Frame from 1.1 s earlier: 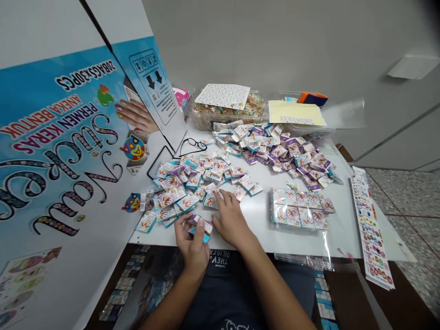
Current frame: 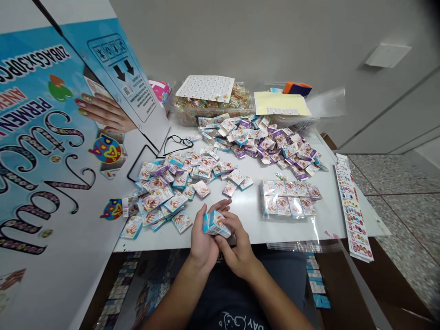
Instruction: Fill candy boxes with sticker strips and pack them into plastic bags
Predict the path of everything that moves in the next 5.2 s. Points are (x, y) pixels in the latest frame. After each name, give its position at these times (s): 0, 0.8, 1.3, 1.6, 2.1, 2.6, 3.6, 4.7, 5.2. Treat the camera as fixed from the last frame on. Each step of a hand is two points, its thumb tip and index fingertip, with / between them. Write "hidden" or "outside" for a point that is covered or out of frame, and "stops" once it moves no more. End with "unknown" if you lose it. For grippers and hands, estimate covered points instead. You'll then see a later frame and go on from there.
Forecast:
small stack of candy boxes: (216, 224) (229, 228) (234, 224) (229, 233) (230, 229) (231, 232) (320, 231) (325, 219) (325, 219)
left hand: (206, 203)/(225, 203) (224, 241)/(226, 215) (230, 241)/(221, 214) (226, 231)/(227, 217) (232, 215)/(235, 208) (230, 216)/(235, 213) (313, 287)/(313, 264) (318, 233)/(314, 219) (325, 233)/(310, 231)
right hand: (219, 239)/(220, 222) (235, 239)/(229, 225) (238, 232)/(237, 220) (233, 244)/(234, 227) (236, 243)/(239, 222) (233, 245)/(236, 224) (325, 235)/(333, 233) (327, 229)/(319, 229) (333, 236)/(328, 243)

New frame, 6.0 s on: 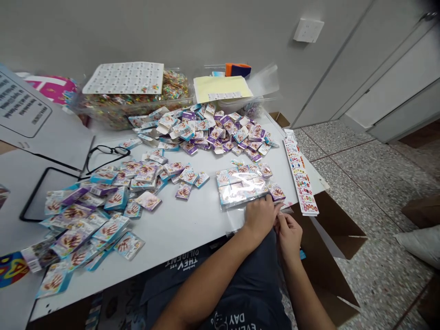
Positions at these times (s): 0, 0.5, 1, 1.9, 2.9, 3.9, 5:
small stack of candy boxes: (276, 192) (276, 192) (271, 190) hidden hidden (268, 185) hidden
left hand: (282, 203)/(268, 203) (268, 203)/(265, 204) (272, 200)/(266, 209) (274, 198)/(278, 185) (276, 201)/(277, 182) (244, 198)/(236, 168) (233, 196)/(235, 172)
right hand: (278, 211)/(274, 219) (276, 220)/(272, 230) (274, 220)/(270, 230) (273, 220)/(270, 232) (275, 217)/(268, 226) (265, 205)/(275, 185) (251, 193)/(244, 178)

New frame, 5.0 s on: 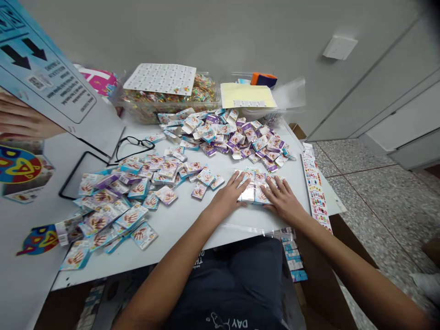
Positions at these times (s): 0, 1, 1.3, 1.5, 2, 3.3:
left hand: (246, 203)/(252, 180) (223, 213)/(223, 218) (218, 211)/(219, 210) (212, 214)/(213, 210) (226, 217)/(225, 225) (227, 220)/(226, 230)
right hand: (264, 203)/(259, 187) (249, 217)/(248, 210) (226, 227)/(224, 225) (226, 226)/(226, 226) (230, 228)/(228, 231) (227, 229)/(227, 230)

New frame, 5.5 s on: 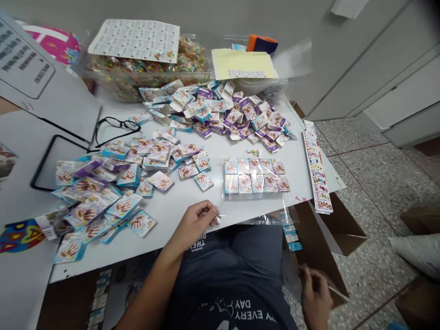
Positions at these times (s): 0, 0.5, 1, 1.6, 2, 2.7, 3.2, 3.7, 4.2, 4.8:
clear plastic bag of candy boxes: (256, 182) (256, 182) (257, 180) (257, 180) (258, 185) (258, 187) (259, 191) (258, 190) (254, 184) (256, 183)
left hand: (220, 206)/(219, 216) (217, 208)/(216, 212) (215, 210)/(226, 196) (223, 210)/(232, 207) (220, 211)/(231, 210) (222, 216)/(236, 206) (224, 209)/(227, 212) (219, 203)/(223, 209) (217, 187)/(220, 193) (221, 182)/(217, 197)

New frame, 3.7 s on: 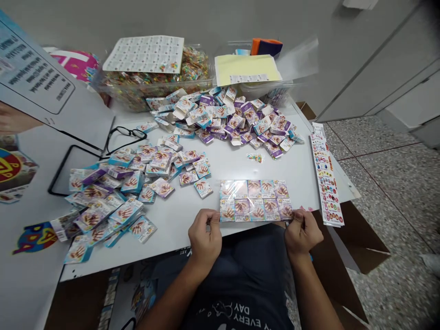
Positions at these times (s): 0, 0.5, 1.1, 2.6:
left hand: (215, 213)/(218, 219) (213, 195)/(217, 202) (218, 190)/(213, 206) (227, 214)/(227, 193)
right hand: (298, 212)/(290, 213) (292, 198)/(286, 209) (289, 193)/(290, 210) (273, 213)/(289, 195)

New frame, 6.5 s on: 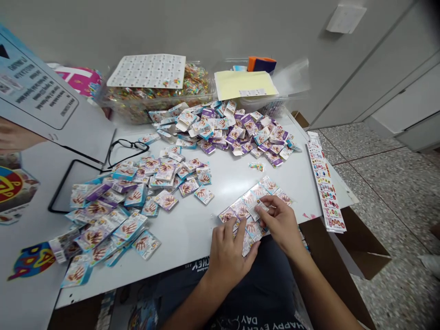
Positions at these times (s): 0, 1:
left hand: (254, 239)/(245, 218) (250, 238)/(259, 221)
right hand: (255, 206)/(259, 202) (264, 196)/(275, 184)

